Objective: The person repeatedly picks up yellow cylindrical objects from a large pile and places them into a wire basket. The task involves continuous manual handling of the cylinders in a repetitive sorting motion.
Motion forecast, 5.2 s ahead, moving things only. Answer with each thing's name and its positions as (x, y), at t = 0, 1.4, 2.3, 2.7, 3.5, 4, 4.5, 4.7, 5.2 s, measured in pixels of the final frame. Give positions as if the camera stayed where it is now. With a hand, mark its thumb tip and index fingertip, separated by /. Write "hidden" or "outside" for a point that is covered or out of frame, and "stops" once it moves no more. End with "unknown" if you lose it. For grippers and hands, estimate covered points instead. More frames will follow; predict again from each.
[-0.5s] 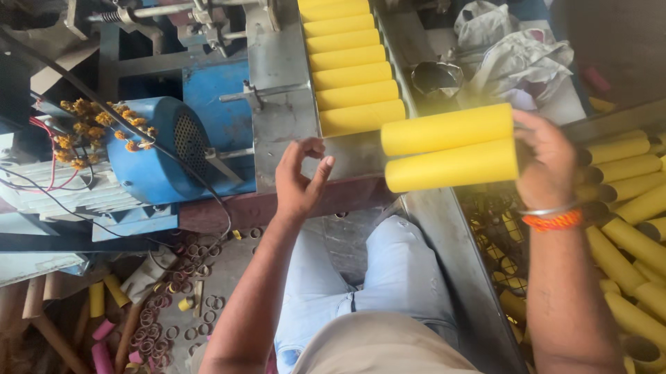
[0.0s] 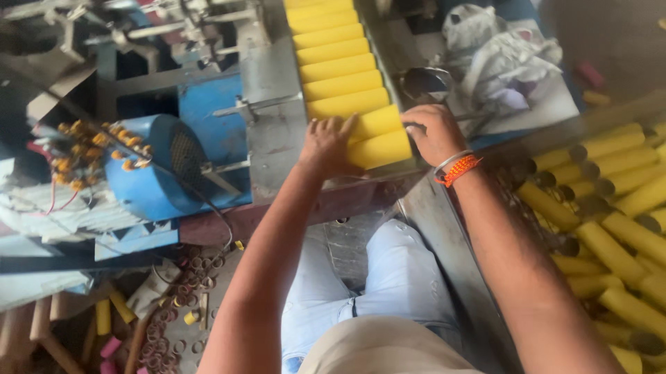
pair of yellow tubes: (375, 137) (339, 90) stops
yellow cardboard tube: hidden hidden (508, 178) (360, 146) (349, 126) (339, 103) stops
yellow cardboard tube: hidden hidden (539, 222) (499, 53) (433, 34) (399, 85) (352, 129) (357, 100) (357, 100)
left hand: (364, 177)/(355, 112) (489, 216)/(490, 191) (475, 210)/(483, 154) (352, 163)/(354, 127) (353, 149)/(335, 118) (384, 136)/(378, 89) (349, 136)/(352, 115) (400, 150)/(408, 125) (479, 211)/(482, 187)
right hand: (410, 129)/(403, 117) (507, 255)/(512, 250) (606, 203)/(599, 191) (585, 11)/(580, 2) outside (453, 83)/(439, 58) (513, 176)/(511, 170) (531, 255)/(538, 245) (533, 243)/(534, 225)

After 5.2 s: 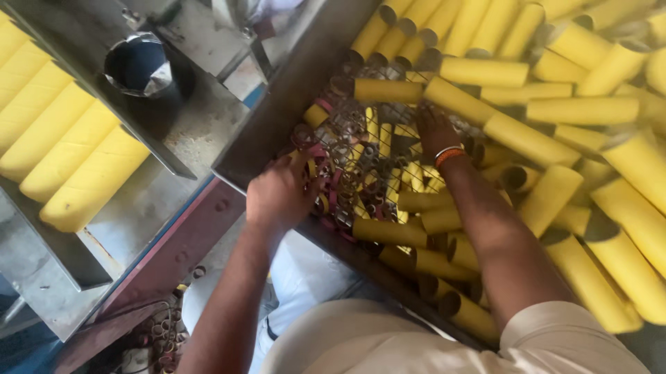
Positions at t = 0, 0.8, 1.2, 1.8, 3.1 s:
pair of yellow tubes: hidden hidden (304, 96) (149, 167) (71, 151)
left hand: (322, 180)/(312, 151) (326, 166)/(304, 146) (285, 207)/(200, 159) (193, 207)/(111, 152) (344, 179)/(332, 154)
right hand: (422, 135)/(415, 117) (369, 100)/(366, 92) (385, 49)/(378, 11) (269, 119)/(269, 103) (364, 203)/(363, 203)

